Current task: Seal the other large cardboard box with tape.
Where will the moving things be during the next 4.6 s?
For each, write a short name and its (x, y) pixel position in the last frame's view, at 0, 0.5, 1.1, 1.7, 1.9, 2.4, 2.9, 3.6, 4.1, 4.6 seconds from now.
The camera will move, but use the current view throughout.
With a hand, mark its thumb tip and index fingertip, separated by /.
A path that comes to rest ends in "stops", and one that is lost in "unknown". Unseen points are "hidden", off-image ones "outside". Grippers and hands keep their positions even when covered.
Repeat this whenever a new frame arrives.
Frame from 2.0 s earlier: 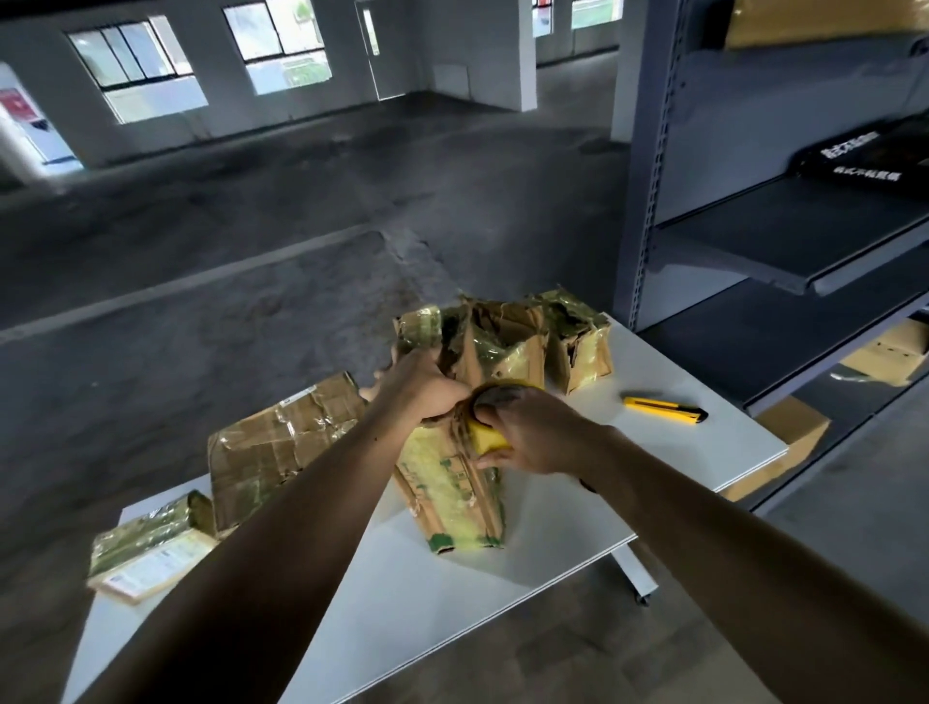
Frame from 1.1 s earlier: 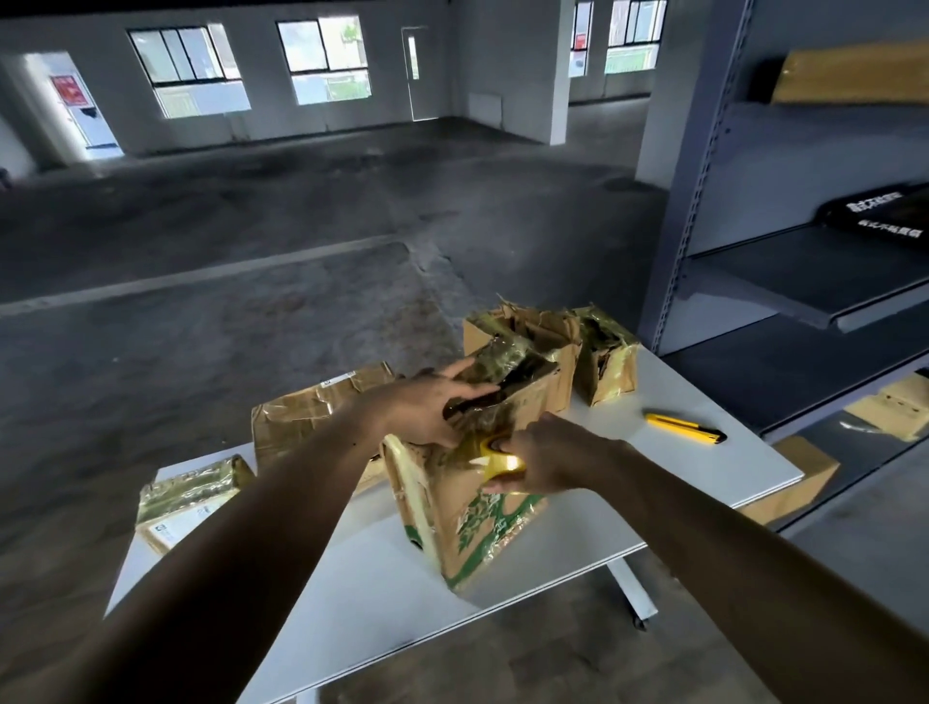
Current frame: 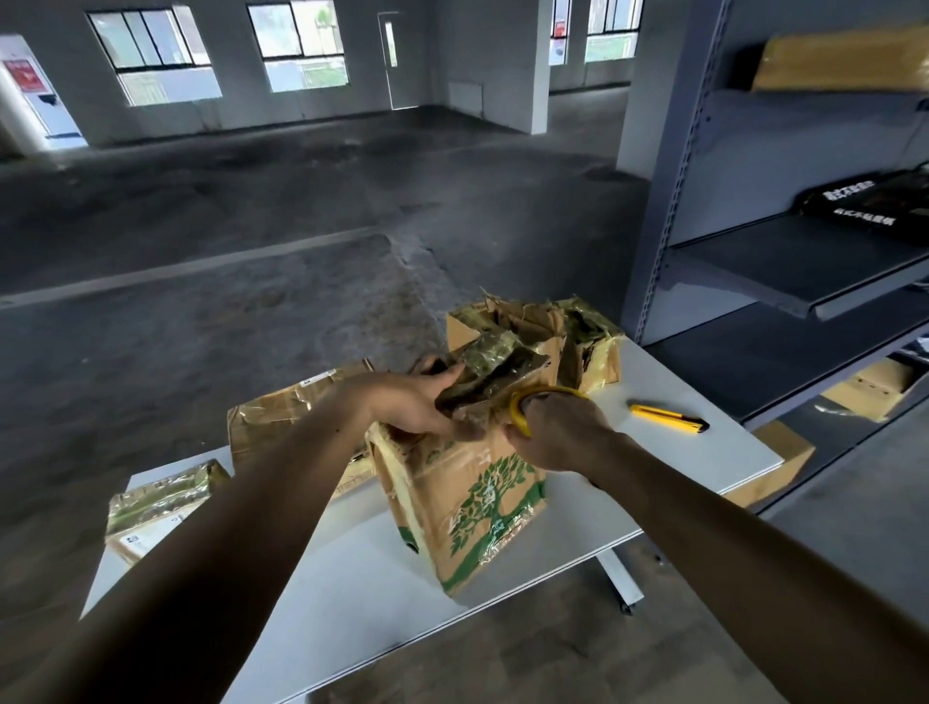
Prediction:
cardboard box with green tree print: (464, 467) (474, 466) (477, 472) (463, 471) (455, 476) (461, 474) (468, 476) (453, 461) (464, 460) (482, 459)
yellow tape roll: (540, 411) (540, 410) (543, 417) (573, 394) (566, 407) (558, 413) (569, 406) (569, 392) (571, 399) (613, 394)
left hand: (474, 449)/(463, 359) (440, 437)/(458, 343) (488, 423)/(458, 342) (459, 425)/(452, 339) (444, 431)/(445, 342) (463, 411)/(505, 328) (498, 413)/(525, 367) (509, 431)/(536, 401) (485, 432)/(542, 355) (489, 422)/(557, 363)
right hand: (501, 420)/(530, 415) (503, 428)/(526, 415) (516, 446)/(527, 415) (524, 404)/(555, 394) (515, 415)/(545, 409) (530, 441)/(538, 400) (550, 439)/(551, 406) (537, 415)/(558, 389) (553, 435)/(569, 415) (566, 425)/(592, 405)

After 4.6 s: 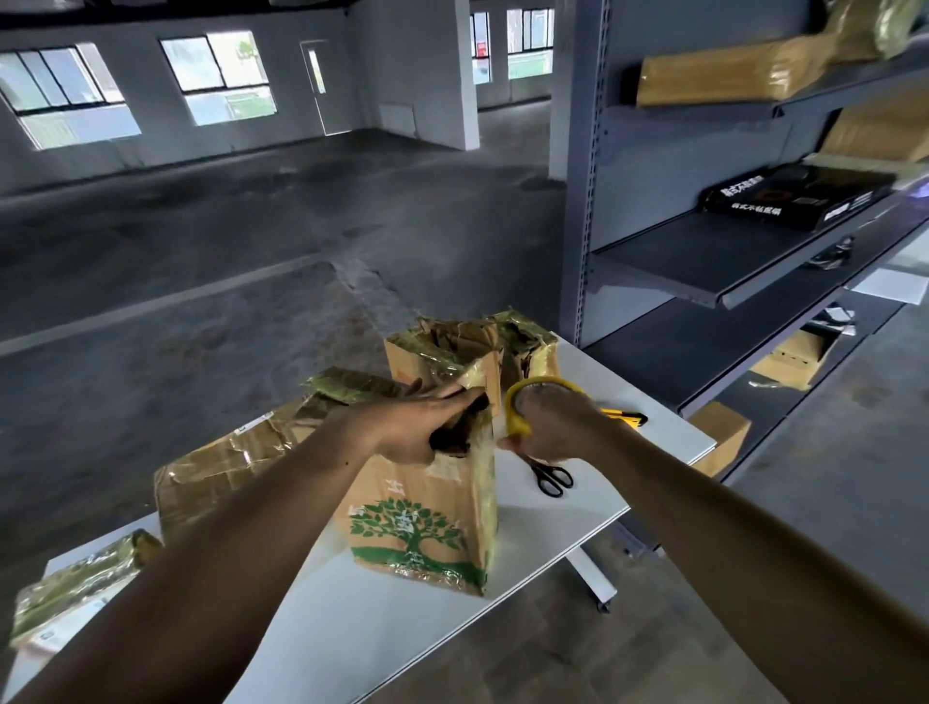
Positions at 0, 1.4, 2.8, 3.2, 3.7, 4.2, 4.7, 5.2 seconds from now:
cardboard box with green tree print: (417, 491) (442, 474) (425, 464) (424, 460) (435, 451) stops
yellow tape roll: (540, 406) (522, 409) (488, 397) (493, 400) (498, 395) (507, 394) stops
black-handled scissors: (544, 470) (544, 470) (544, 470) (544, 470) (544, 470) (538, 454) (543, 475) (540, 490)
left hand: (421, 451)/(482, 382) (460, 442)/(476, 430) (480, 439)/(480, 401) (469, 418)/(465, 405) (504, 412)/(502, 391) (505, 414)/(489, 408) (507, 410)/(484, 412) (500, 410)/(488, 392)
right hand: (498, 443)/(523, 419) (486, 447)/(510, 419) (463, 434)/(471, 397) (468, 440)/(479, 390) (549, 388)/(550, 384) (543, 463)/(543, 451) (550, 491)/(550, 482) (524, 514)/(526, 499)

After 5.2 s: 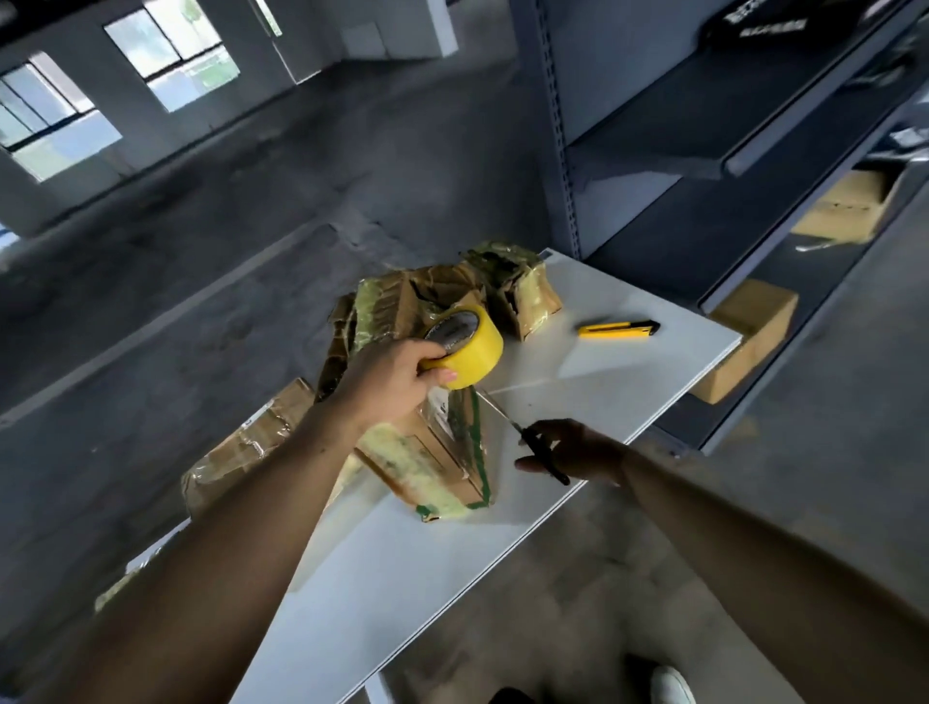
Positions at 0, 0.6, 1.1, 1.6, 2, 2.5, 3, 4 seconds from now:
yellow tape roll: (463, 345) (471, 343) (479, 337) (474, 322) (450, 299) (453, 305) (454, 324) (466, 354)
black-handled scissors: (527, 437) (486, 438) (487, 428) (507, 426) (464, 411) (490, 402) (537, 420) (538, 426)
left hand: (456, 366)/(445, 347) (463, 366)/(452, 360) (468, 365)/(460, 364) (461, 334)/(449, 347) (445, 311)/(440, 328) (446, 318)/(435, 339) (452, 336)/(438, 347) (409, 308)/(385, 284)
right hand: (515, 464)/(518, 446) (471, 464)/(469, 445) (476, 452)/(482, 445) (487, 440)/(509, 439) (431, 396)/(433, 414) (471, 408)/(499, 411) (546, 428)/(549, 431) (459, 381)/(470, 355)

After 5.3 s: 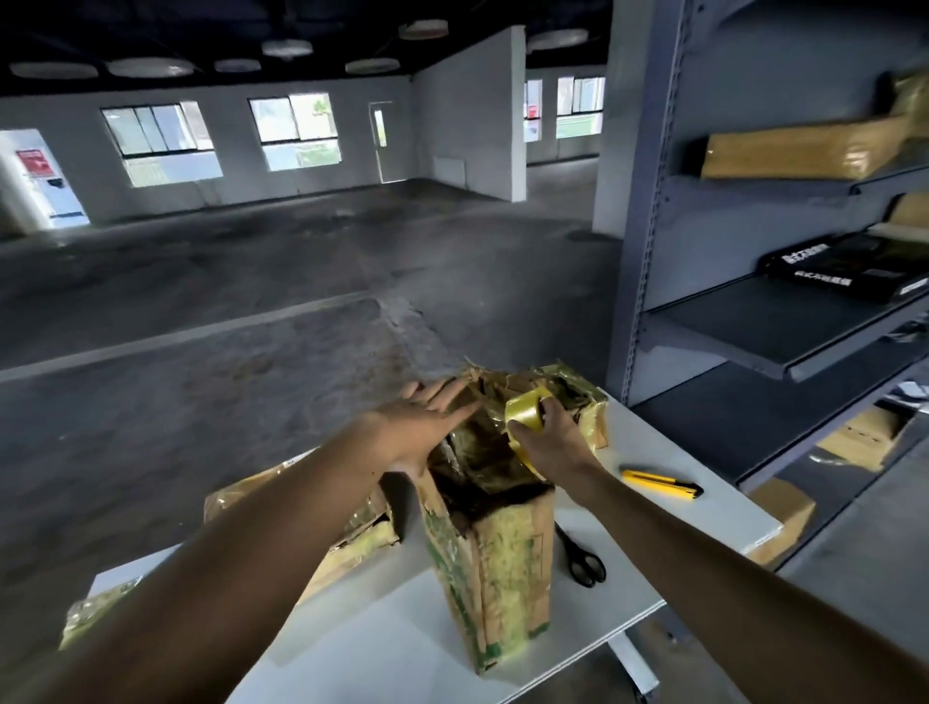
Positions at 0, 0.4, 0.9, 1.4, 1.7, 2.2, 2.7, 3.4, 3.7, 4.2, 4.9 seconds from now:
cardboard box with green tree print: (486, 530) (482, 529) (457, 546) (448, 552) (442, 538) stops
yellow tape roll: (530, 421) (549, 421) (507, 355) (464, 397) (457, 373) (435, 380) (399, 404) (396, 400) (389, 399) (398, 406) (411, 410)
left hand: (414, 475)/(474, 395) (446, 494)/(505, 425) (461, 486)/(465, 411) (451, 478)/(452, 435) (451, 493)/(440, 415) (389, 369)/(385, 350) (374, 373)/(379, 360) (339, 367)/(350, 363) (356, 384)/(345, 351) (331, 373)/(331, 373) (273, 442)/(276, 461)
right hand: (512, 417)/(525, 409) (536, 425)/(553, 411) (485, 384)/(493, 357) (443, 420)/(444, 390) (443, 401)/(449, 370) (437, 414)/(431, 388) (396, 435)/(390, 411) (396, 380)/(402, 389) (376, 385)/(396, 399) (384, 393)/(401, 409) (371, 373)/(418, 385)

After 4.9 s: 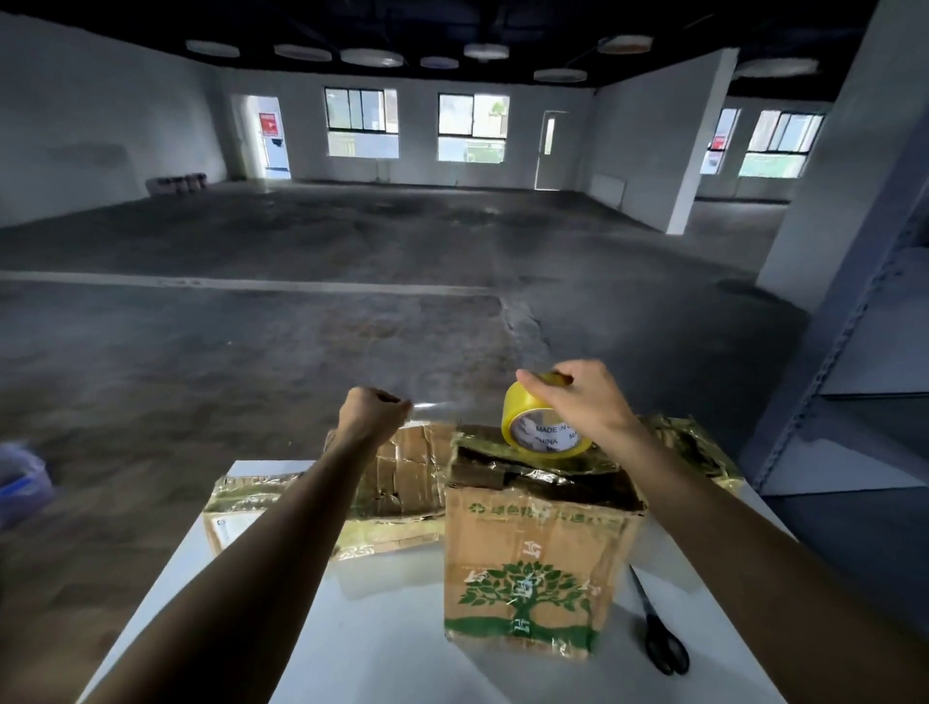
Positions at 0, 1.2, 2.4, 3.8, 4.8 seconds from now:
yellow tape roll: (546, 420) (534, 450) (534, 439) (583, 458) (619, 450)
left hand: (408, 405)/(406, 422) (454, 478)/(459, 496) (505, 497)/(508, 429) (528, 448)/(520, 439) (582, 530)/(575, 438)
right hand: (518, 371)/(559, 397) (501, 411)/(528, 432) (526, 389)/(528, 415) (566, 400)/(576, 429) (617, 385)/(613, 415)

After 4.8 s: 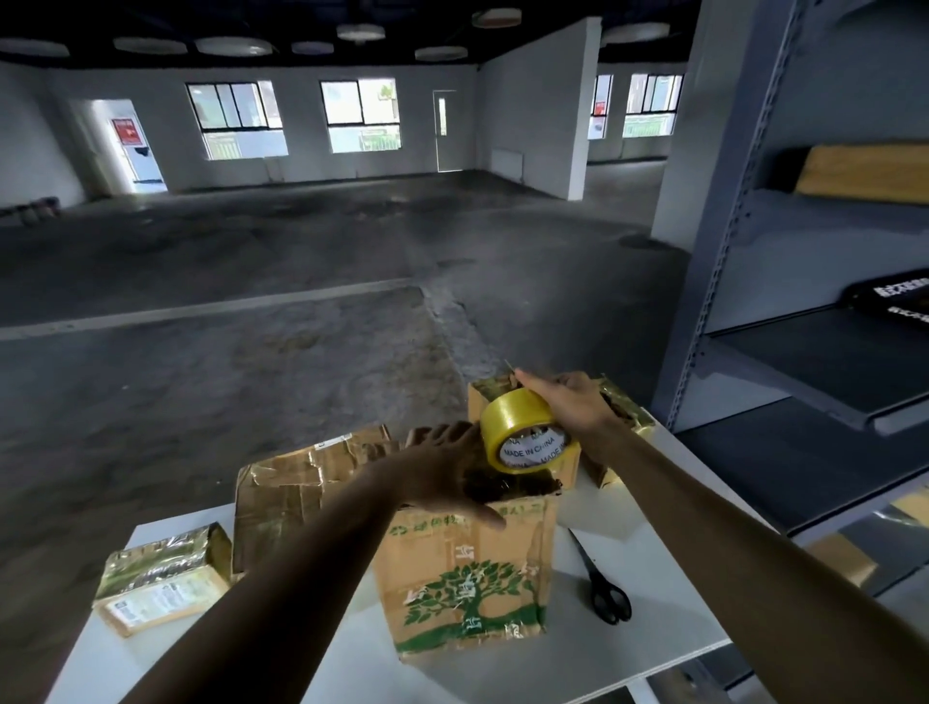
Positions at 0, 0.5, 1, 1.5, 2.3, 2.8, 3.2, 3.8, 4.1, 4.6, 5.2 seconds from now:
cardboard box with green tree print: (464, 554) (465, 555) (465, 556) (472, 545) (469, 554) (476, 552) (486, 556) (486, 552) (485, 549) (491, 549) (482, 552)
yellow tape roll: (524, 433) (527, 425) (569, 430) (569, 422) (590, 441) (589, 467) (599, 482) (575, 509) (579, 508) (580, 536) (571, 529)
left hand: (501, 521)/(487, 426) (489, 498)/(487, 435) (517, 514)/(507, 418) (552, 504)/(524, 409) (537, 504)/(524, 413) (586, 461)/(547, 436) (571, 464)/(544, 458) (551, 489)/(511, 428) (545, 484)/(503, 413) (548, 499)/(514, 419) (541, 495)/(520, 439)
right hand: (511, 369)/(515, 398) (521, 360)/(523, 376) (558, 374)/(566, 401) (561, 363)/(556, 378) (585, 379)/(577, 402) (581, 415)/(585, 454) (583, 428)/(623, 461) (579, 455)/(572, 482) (603, 472)/(583, 487) (570, 493)/(585, 520) (585, 470)/(571, 491)

